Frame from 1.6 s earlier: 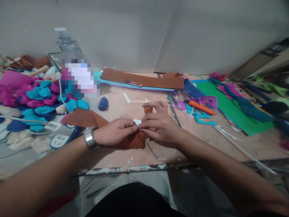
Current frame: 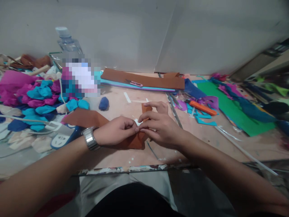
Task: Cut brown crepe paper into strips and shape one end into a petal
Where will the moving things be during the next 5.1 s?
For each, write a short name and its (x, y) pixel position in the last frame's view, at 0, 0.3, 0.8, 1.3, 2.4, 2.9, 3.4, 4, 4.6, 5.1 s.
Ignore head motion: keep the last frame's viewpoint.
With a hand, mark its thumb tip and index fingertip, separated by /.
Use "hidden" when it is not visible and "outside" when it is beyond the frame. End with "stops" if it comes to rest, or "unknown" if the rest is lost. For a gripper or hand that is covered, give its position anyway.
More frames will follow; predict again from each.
brown crepe paper strip: (131, 142) (131, 143) (134, 143) (134, 142) (137, 140) (140, 140) (135, 129) (134, 132) (132, 132) (131, 131)
left hand: (143, 129)/(136, 137) (140, 131)/(135, 137) (139, 131)/(135, 134) (134, 129)/(135, 131) (139, 129)/(138, 132) (141, 133)/(136, 135) (139, 119)/(134, 123) (141, 120)/(136, 125) (140, 120)/(137, 124) (138, 117)/(135, 123)
right hand: (142, 128)/(139, 130) (142, 128)/(140, 130) (144, 127)/(141, 132) (145, 126)/(143, 130) (144, 125)/(141, 129) (143, 126)/(142, 130) (152, 105)/(146, 108) (147, 113)/(144, 113) (147, 111)/(141, 106) (143, 122)/(138, 120)

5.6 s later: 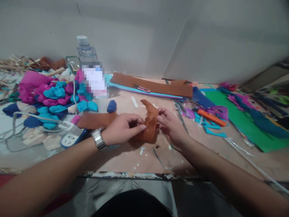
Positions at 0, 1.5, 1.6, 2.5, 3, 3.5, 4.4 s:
brown crepe paper strip: (140, 136) (140, 146) (140, 146) (139, 145) (142, 137) (140, 127) (137, 122)
left hand: (147, 127)/(143, 131) (135, 144)/(133, 143) (137, 146)/(133, 144) (143, 138)/(138, 140) (140, 134)/(132, 136) (135, 118)/(132, 119) (128, 110)/(127, 109)
right hand: (156, 118)/(156, 113) (154, 138)/(156, 140) (153, 139)/(155, 140) (155, 135)/(156, 136) (161, 126)/(163, 128) (165, 117)/(167, 120) (166, 115)/(168, 119)

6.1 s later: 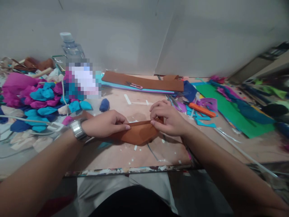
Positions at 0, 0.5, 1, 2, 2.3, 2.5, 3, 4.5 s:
brown crepe paper strip: (132, 134) (128, 134) (131, 140) (129, 145) (128, 145) (128, 144) (128, 144) (129, 141)
left hand: (131, 128)/(122, 133) (122, 130)/(111, 134) (130, 137)/(125, 137) (142, 133)/(132, 140) (138, 132)/(133, 139) (135, 132)/(136, 139) (138, 133)/(134, 139) (138, 125)/(131, 134)
right hand: (153, 122)/(155, 123) (156, 120)/(157, 122) (147, 127)/(149, 128) (141, 131)/(141, 133) (141, 129)/(140, 131) (142, 129)/(139, 130) (142, 128)/(140, 131) (141, 126)/(140, 127)

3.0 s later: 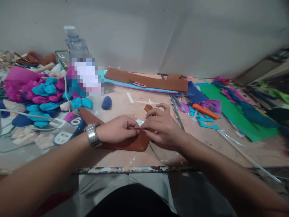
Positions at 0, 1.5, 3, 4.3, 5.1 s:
brown crepe paper strip: (130, 143) (131, 140) (137, 140) (136, 140) (135, 140)
left hand: (141, 132)/(136, 138) (141, 124)/(134, 133) (142, 129)/(139, 132) (143, 131)/(136, 136) (139, 130)/(136, 136)

